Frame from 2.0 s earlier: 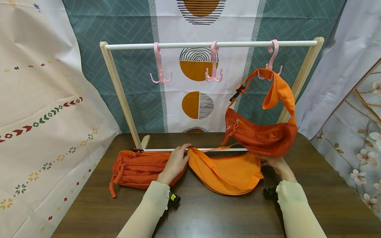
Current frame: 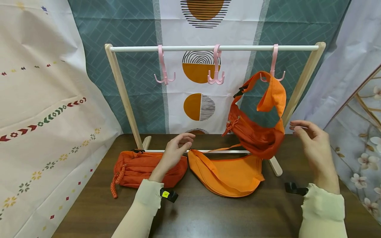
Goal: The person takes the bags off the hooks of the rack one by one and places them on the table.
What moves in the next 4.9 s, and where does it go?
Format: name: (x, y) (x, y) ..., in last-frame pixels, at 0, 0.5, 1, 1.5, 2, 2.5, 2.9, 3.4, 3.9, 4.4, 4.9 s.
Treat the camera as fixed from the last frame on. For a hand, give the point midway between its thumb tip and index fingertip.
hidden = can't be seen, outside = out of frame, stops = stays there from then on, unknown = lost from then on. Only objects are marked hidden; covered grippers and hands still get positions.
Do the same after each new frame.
dark orange waist bag with bright orange strap: (257, 136) (257, 136) (257, 136) (257, 136) (257, 136) (257, 136) (257, 136) (257, 136) (258, 132) (261, 136) (250, 131)
left hand: (191, 140) (193, 137) (194, 133) (201, 124) (206, 114) (214, 110) (223, 108) (231, 106) (238, 92) (244, 94) (249, 76)
right hand: (291, 125) (296, 119) (289, 100) (292, 70) (284, 49) (279, 47) (273, 45) (268, 50) (270, 53) stops

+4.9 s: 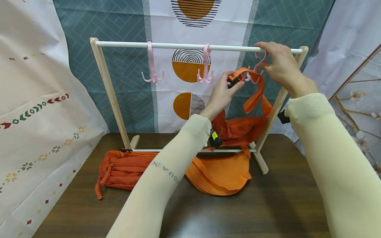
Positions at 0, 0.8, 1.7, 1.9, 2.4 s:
dark orange waist bag with bright orange strap: (240, 130) (242, 143) (228, 141) (230, 141) (238, 137)
left hand: (238, 77) (246, 75) (228, 80) (229, 79) (208, 95)
right hand: (256, 54) (258, 52) (262, 108) (255, 124) (266, 115)

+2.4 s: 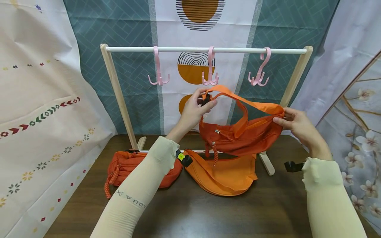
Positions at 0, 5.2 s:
dark orange waist bag with bright orange strap: (242, 136) (282, 176)
left hand: (212, 96) (229, 153)

